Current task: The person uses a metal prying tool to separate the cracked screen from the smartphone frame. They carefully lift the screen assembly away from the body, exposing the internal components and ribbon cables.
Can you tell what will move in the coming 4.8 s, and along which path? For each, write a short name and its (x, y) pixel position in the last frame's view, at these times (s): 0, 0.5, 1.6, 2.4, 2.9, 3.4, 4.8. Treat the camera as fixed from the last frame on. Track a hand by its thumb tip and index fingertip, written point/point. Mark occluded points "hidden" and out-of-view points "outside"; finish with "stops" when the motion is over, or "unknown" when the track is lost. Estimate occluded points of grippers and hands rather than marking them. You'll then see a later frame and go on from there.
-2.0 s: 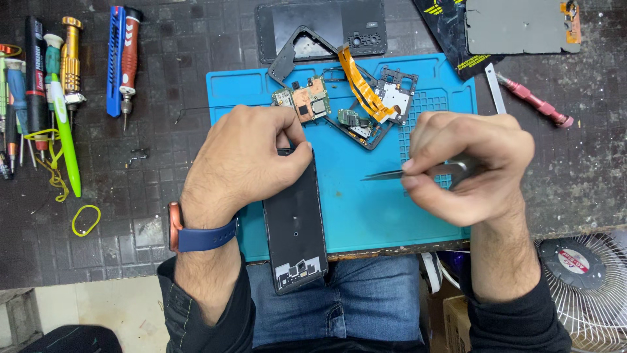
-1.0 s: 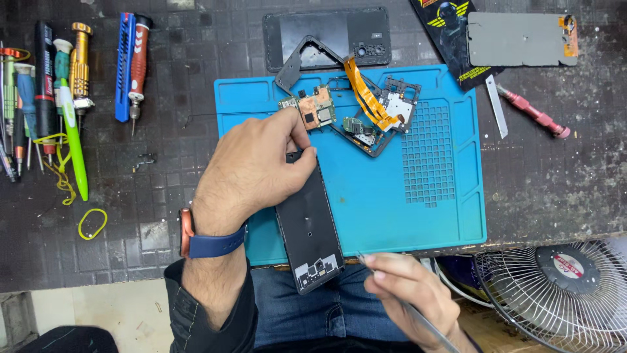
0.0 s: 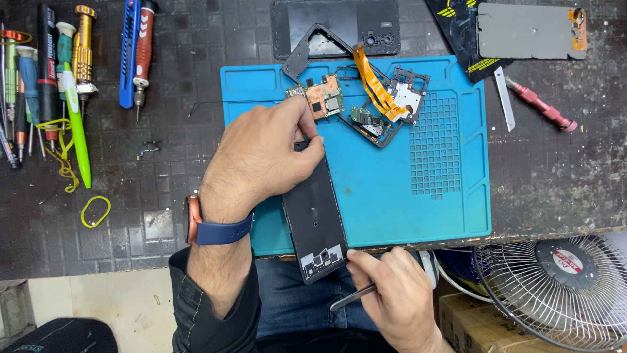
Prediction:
metal tweezers: (361, 292) (355, 302) (428, 288) (520, 254) (403, 307) (401, 304) (386, 314)
left hand: (315, 143)/(305, 133) (316, 143)/(305, 135) (318, 146)/(305, 137) (319, 145)/(306, 136) (319, 146)/(306, 137) (320, 146)/(307, 137) (326, 147)/(304, 148)
right hand: (351, 265)/(354, 244) (354, 263)/(356, 257) (396, 284)/(396, 282) (498, 256)/(493, 233) (379, 287)/(393, 284) (372, 279)/(384, 273) (368, 277)/(367, 275)

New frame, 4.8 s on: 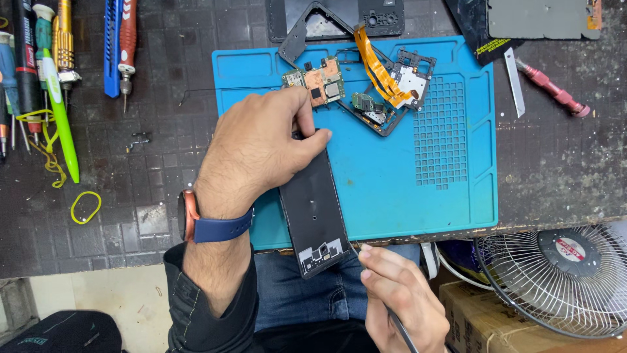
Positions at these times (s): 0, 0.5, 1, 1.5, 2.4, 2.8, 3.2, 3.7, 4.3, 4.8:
metal tweezers: (388, 309) (390, 279) (391, 289) (381, 260) (384, 239) (374, 204) (382, 223) (374, 188) (373, 171) (379, 165)
right hand: (369, 271)/(368, 270) (364, 245)/(370, 244) (366, 254)/(372, 255) (354, 227)/(362, 226) (356, 221)/(362, 215) (347, 186)/(351, 181) (355, 210)/(358, 205) (347, 175)/(346, 169) (341, 162)/(342, 158) (343, 160)/(345, 156)

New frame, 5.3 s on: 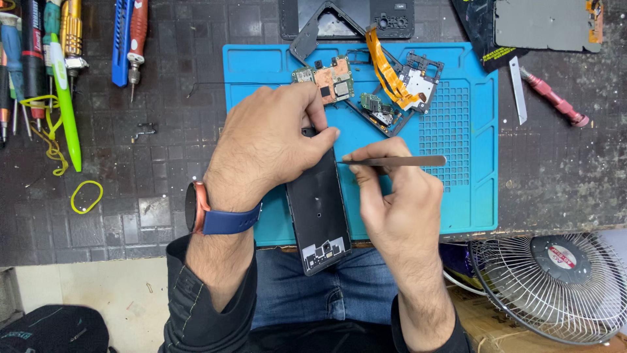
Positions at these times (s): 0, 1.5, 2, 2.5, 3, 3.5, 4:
metal tweezers: (392, 162) (378, 151) (381, 131) (381, 126) (419, 173) (420, 253) (403, 257)
left hand: (333, 135)/(311, 127) (316, 128)/(309, 120) (315, 128)/(309, 124) (318, 131)/(308, 124) stops
right hand: (355, 159)/(357, 154) (346, 144)/(347, 140) (349, 143)/(350, 134) (348, 146)/(351, 138) (368, 173)/(368, 165) (386, 222)/(397, 220) (373, 228)/(385, 227)

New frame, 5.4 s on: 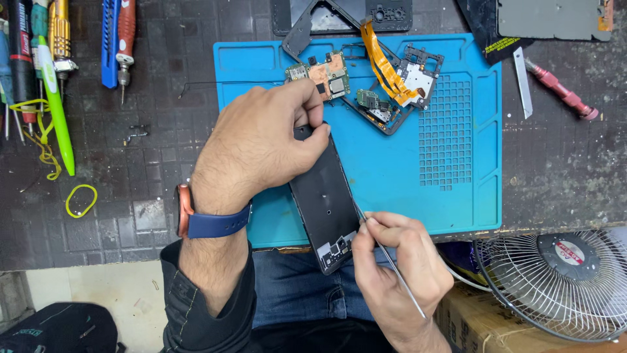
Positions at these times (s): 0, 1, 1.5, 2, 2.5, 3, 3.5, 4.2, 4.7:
black smartphone frame: (322, 198) (325, 200) (324, 200) (323, 201) (322, 201) (321, 201) (321, 202) (323, 201) (337, 212)
metal tweezers: (390, 260) (387, 238) (379, 221) (374, 209) (365, 198) (362, 186) (367, 195) (467, 244) (389, 185)
left hand: (322, 131)/(311, 121) (324, 133)/(312, 125) (326, 132)/(312, 122) (325, 132)/(312, 122) (323, 132)/(310, 122) (321, 133)/(308, 121) (321, 133)/(310, 124) (324, 131)/(312, 121) (365, 150)/(355, 138)
right hand: (364, 220)/(378, 226) (361, 202)/(374, 206) (355, 188)/(368, 194) (350, 180)/(363, 185) (343, 170)/(355, 174) (340, 162)/(352, 164) (344, 168)/(354, 168) (419, 183)/(423, 194) (367, 178)/(380, 180)

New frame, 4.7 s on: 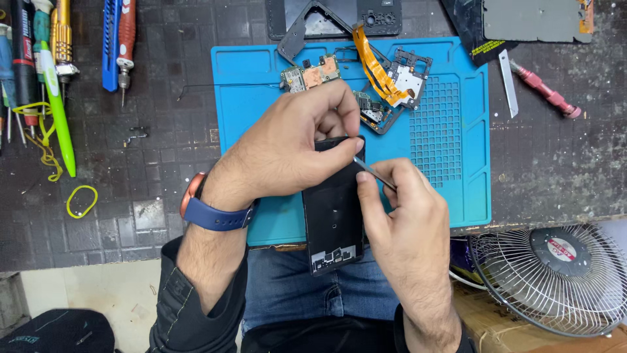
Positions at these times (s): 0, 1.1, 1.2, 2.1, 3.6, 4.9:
black smartphone frame: (334, 207) (354, 208) (354, 210) (424, 138) (362, 169) (363, 167)
metal tweezers: (384, 181) (402, 177) (401, 180) (496, 196) (487, 202) (496, 195)
left hand: (359, 147)/(349, 136) (375, 153)/(389, 137) (372, 155)/(389, 138) (363, 130)/(347, 98) (346, 175)/(337, 155) (345, 176)/(337, 154)
right hand: (362, 174)/(376, 176) (382, 183)/(396, 179) (382, 185)/(395, 180) (494, 211)/(464, 199) (470, 197)/(491, 188) (473, 191)/(486, 182)

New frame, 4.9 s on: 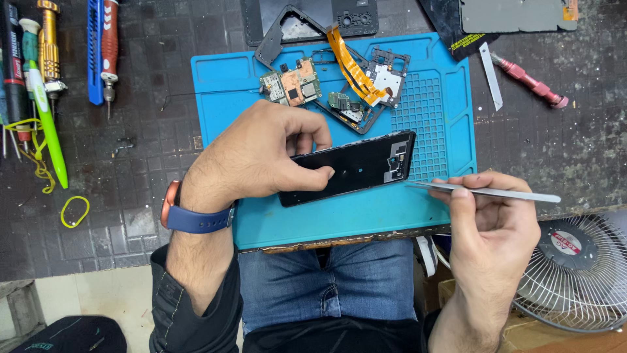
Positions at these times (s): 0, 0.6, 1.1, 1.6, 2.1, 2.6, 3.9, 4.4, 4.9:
metal tweezers: (484, 191) (474, 180) (466, 179) (475, 182) (438, 189) (450, 192) (406, 208) (396, 205) (455, 197)
right hand: (461, 188)/(473, 178) (457, 175)/(463, 169) (450, 175)/(456, 170) (458, 177)/(465, 173) (419, 186)/(425, 180) (429, 185)/(438, 181) (375, 203)/(385, 197) (369, 203)/(376, 196) (424, 192)/(436, 186)

